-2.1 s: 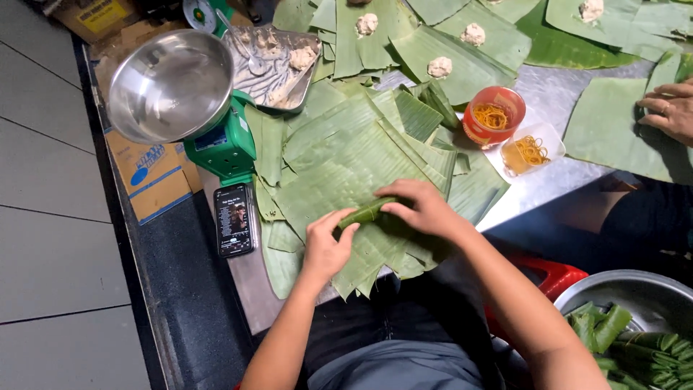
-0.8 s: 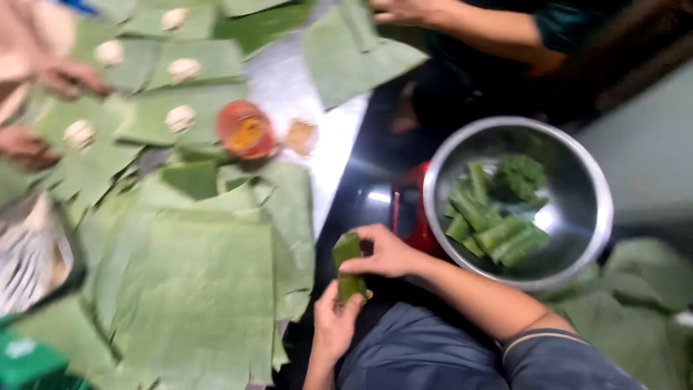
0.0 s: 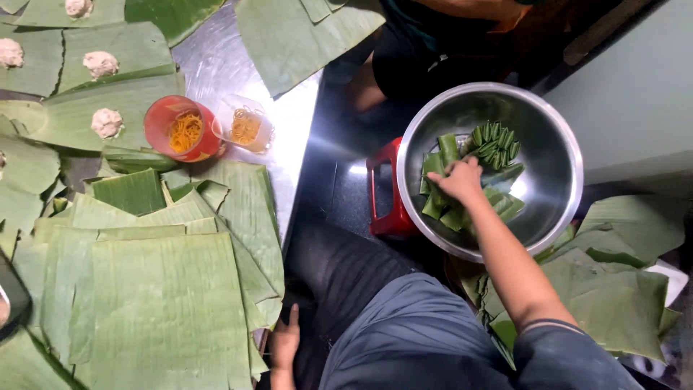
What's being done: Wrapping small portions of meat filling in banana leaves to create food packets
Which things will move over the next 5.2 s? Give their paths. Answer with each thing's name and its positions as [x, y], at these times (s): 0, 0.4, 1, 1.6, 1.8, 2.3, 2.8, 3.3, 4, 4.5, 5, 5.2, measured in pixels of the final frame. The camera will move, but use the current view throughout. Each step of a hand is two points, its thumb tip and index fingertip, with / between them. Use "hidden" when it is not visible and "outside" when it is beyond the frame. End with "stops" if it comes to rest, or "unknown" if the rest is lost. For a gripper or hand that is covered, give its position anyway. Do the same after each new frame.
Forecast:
bundle of banana leaf packets: [439, 186] [433, 176] [435, 161] [438, 166] [441, 164] [324, 251] outside outside outside outside stops
left hand: [296, 306]/[271, 302] [310, 314]/[292, 301] [311, 308]/[304, 312] [332, 307]/[325, 286] [336, 307]/[328, 287] [313, 359]/[280, 258] outside [199, 366]/[160, 384] [186, 377]/outside [175, 364]/outside outside [189, 389]/outside
right hand: [426, 173]/[445, 175] [409, 180]/[448, 155] [412, 183]/[450, 141] [427, 181]/[450, 139] [432, 179]/[452, 137] [335, 282]/[320, 207] outside/[134, 350] [206, 378]/[157, 354] [428, 157]/[458, 144] [393, 175]/[419, 150] [186, 378]/[132, 356] [172, 381]/[132, 362]

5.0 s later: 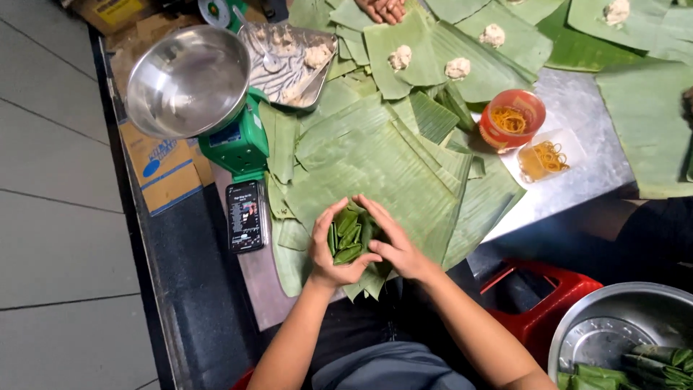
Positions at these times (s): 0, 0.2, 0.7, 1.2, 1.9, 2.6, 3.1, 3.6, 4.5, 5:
yellow rubber band: hidden hidden hidden hidden hidden hidden [530, 100] [364, 197] [385, 203] [367, 217]
left hand: [382, 257]/[328, 210] [377, 252]/[314, 206] [374, 248]/[308, 208] [369, 233]/[322, 216] [365, 234]/[320, 213] [367, 234]/[324, 213] [366, 233]/[324, 213] [369, 233]/[346, 215] [367, 228]/[341, 204] [368, 232]/[344, 205]
right hand: [369, 243]/[360, 198] [368, 236]/[353, 200] [371, 236]/[355, 205] [376, 231]/[364, 195] [528, 106]/[524, 111] [531, 107]/[538, 112] [538, 104]/[531, 104] [370, 196]/[370, 192] [405, 199]/[396, 213] [398, 216]/[408, 221]

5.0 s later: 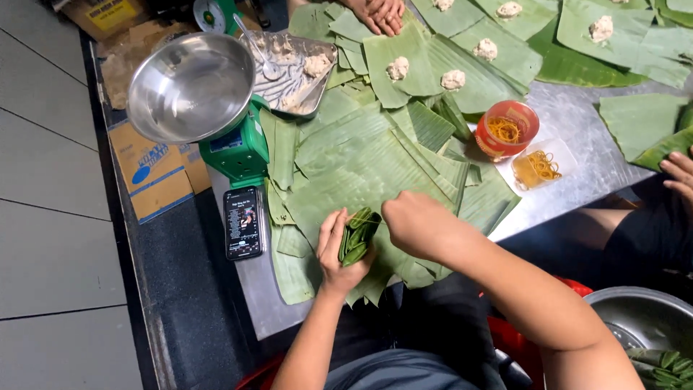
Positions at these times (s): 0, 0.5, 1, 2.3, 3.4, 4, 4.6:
bundle of banana leaf packets: [358, 235] [358, 245] [361, 237] [349, 206] [349, 209] [346, 198] [344, 205]
yellow rubber band: [369, 222] [352, 234] [337, 246] [378, 241] hidden [369, 202] hidden
left hand: [368, 238]/[346, 211] [374, 267]/[335, 216] [361, 304]/[326, 236] [388, 257]/[367, 249] [382, 235]/[380, 215] [381, 224]/[376, 202] [383, 229]/[378, 205]
right hand: [398, 222]/[407, 227] [353, 299]/[344, 208] [350, 264]/[341, 223] [358, 223]/[329, 200] [358, 135]/[360, 132] outside outside/[571, 383]

